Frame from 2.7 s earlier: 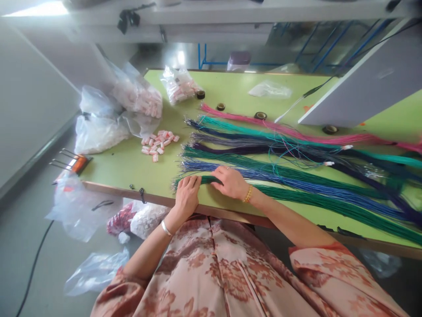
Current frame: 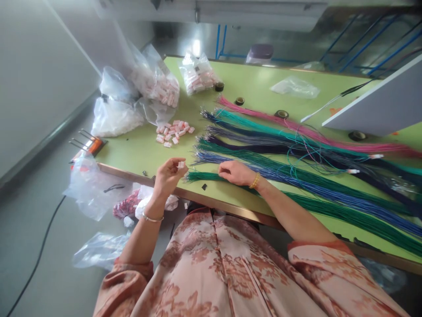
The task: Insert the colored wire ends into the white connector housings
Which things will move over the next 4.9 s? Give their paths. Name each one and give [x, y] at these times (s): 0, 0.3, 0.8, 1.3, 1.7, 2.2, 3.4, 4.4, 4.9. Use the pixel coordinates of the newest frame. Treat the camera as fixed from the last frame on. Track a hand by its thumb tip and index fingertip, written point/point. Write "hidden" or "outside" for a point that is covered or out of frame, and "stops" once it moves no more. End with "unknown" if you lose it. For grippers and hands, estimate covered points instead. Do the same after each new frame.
white connector housing: [181, 165] [201, 180] [192, 176] [192, 171] [196, 172] [198, 172] [200, 176] [202, 176] [203, 175]
blue wire: hidden [264, 176] [239, 168] [250, 184] [250, 184] [248, 183] [236, 191] [238, 193] [240, 193]
green wire: hidden hidden hidden hidden hidden hidden hidden [256, 160] [271, 159]
left hand: [188, 168]/[185, 162] [203, 182]/[206, 178] [198, 178]/[196, 171] [193, 171]/[193, 166] [196, 171]/[196, 167] [201, 172]/[199, 169] [203, 174]/[201, 171] stops
right hand: [220, 175]/[220, 177] [221, 170]/[223, 172] [195, 165]/[196, 166] [204, 176]/[205, 177] [205, 176]/[208, 179] [203, 176]/[207, 180] [231, 159]/[229, 161] [222, 161]/[220, 163] [220, 153]/[220, 154]

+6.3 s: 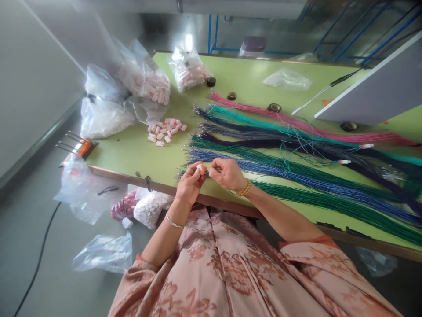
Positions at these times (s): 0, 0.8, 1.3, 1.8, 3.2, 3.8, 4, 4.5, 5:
green wire: [254, 179] [234, 198] [233, 198] [233, 196] [231, 194] [234, 196] [234, 196] [233, 200] [234, 200]
dark purple wire: hidden hidden hidden [216, 139] [197, 149] [209, 165] stops
left hand: [202, 169]/[200, 165] [204, 169]/[202, 167] [207, 163]/[204, 162] [206, 164]/[204, 164] [202, 165]/[201, 163] [204, 165]/[202, 160] [205, 165]/[203, 161] [208, 166]/[206, 164] [212, 164]/[209, 163]
right hand: [209, 171]/[212, 174] [207, 174]/[208, 177] [221, 148]/[219, 150] [221, 145]/[220, 146] [197, 148]/[200, 151] [212, 168]/[214, 171] stops

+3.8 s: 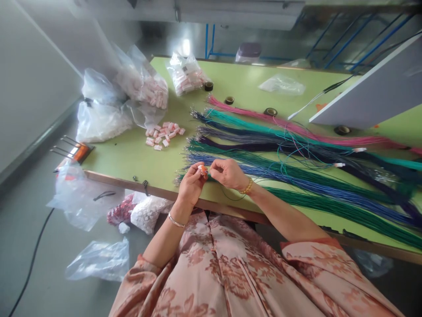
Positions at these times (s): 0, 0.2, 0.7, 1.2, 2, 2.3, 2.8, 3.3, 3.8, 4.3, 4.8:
white connector housing: [201, 168] [203, 168] [204, 170] [206, 168] [204, 162] [204, 163] [204, 164] [205, 163] [207, 161] stops
dark purple wire: hidden hidden hidden hidden hidden hidden [209, 138] [208, 140] [213, 161] stops
left hand: [203, 169]/[201, 165] [204, 169]/[202, 165] [207, 170]/[204, 168] [210, 168]/[208, 167] [207, 161]/[204, 160] [207, 161]/[205, 160] [207, 162]/[205, 160] [207, 160]/[205, 159] [209, 161]/[207, 157] [210, 163]/[209, 159] [212, 162]/[210, 160]
right hand: [211, 172]/[212, 175] [211, 173]/[214, 177] [210, 175]/[213, 178] [212, 174]/[213, 178] [220, 145]/[220, 146] [222, 142]/[221, 144] [216, 141]/[214, 141] [212, 143]/[211, 143] [216, 165]/[216, 165] [217, 167]/[217, 168] [216, 167]/[216, 170]

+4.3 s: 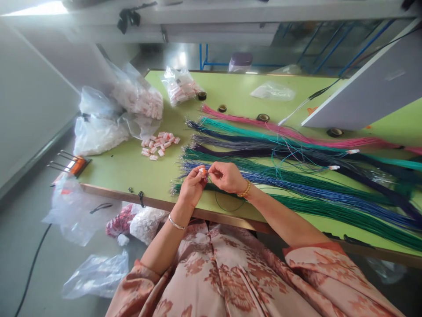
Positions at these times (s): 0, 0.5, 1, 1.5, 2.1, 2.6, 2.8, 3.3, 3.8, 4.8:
white connector housing: [202, 171] [202, 172] [206, 173] [207, 171] [207, 170] [210, 156] [211, 157] stops
green wire: [228, 210] [228, 211] [229, 212] [229, 212] [229, 211] [228, 200] stops
gray wire: hidden hidden hidden hidden [216, 140] [215, 153] [216, 155] [216, 157] [217, 156] [236, 151]
left hand: [204, 172]/[203, 168] [206, 171]/[204, 169] [210, 171]/[206, 171] [210, 169]/[209, 167] [210, 168]/[208, 167] [212, 157]/[210, 154] [213, 157]/[211, 154] [215, 157]/[212, 154] [217, 155]/[214, 154] [217, 153]/[214, 152]
right hand: [211, 176]/[211, 177] [210, 176]/[210, 178] [211, 176]/[212, 179] [219, 156]/[218, 158] [218, 145]/[216, 146] [218, 157]/[219, 158] [218, 159]/[220, 160] [219, 162]/[220, 162] [219, 160]/[219, 161] [221, 134]/[219, 135]

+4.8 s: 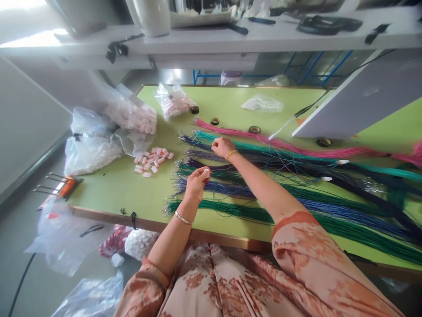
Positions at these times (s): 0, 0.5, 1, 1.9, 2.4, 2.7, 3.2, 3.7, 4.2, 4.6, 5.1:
navy blue wire: [211, 146] [208, 146] [217, 135] [179, 140] [209, 165] [213, 168] [214, 170] stops
right hand: [214, 148]/[213, 149] [210, 148]/[209, 148] [218, 138]/[222, 138] [180, 144]/[182, 142] [210, 167]/[212, 168] [216, 173]/[218, 173] [216, 174]/[218, 175] [216, 176]/[216, 178] stops

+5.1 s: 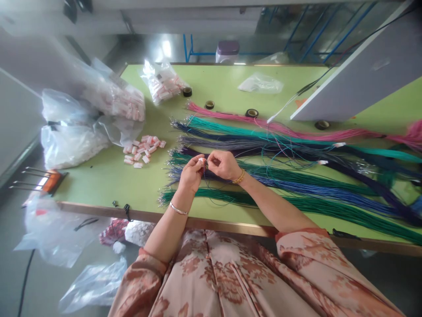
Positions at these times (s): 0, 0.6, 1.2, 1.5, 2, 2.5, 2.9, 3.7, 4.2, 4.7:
teal wire: hidden hidden hidden hidden hidden [226, 128] [231, 127] [244, 150] [248, 161] [249, 162]
right hand: [208, 164]/[210, 166] [209, 163]/[212, 164] [208, 164]/[210, 166] [208, 164]/[209, 166] [209, 164]/[210, 167] [200, 128]/[198, 128] [204, 122]/[203, 123] [204, 149]/[206, 150] [208, 155]/[212, 157] [209, 156]/[210, 159]

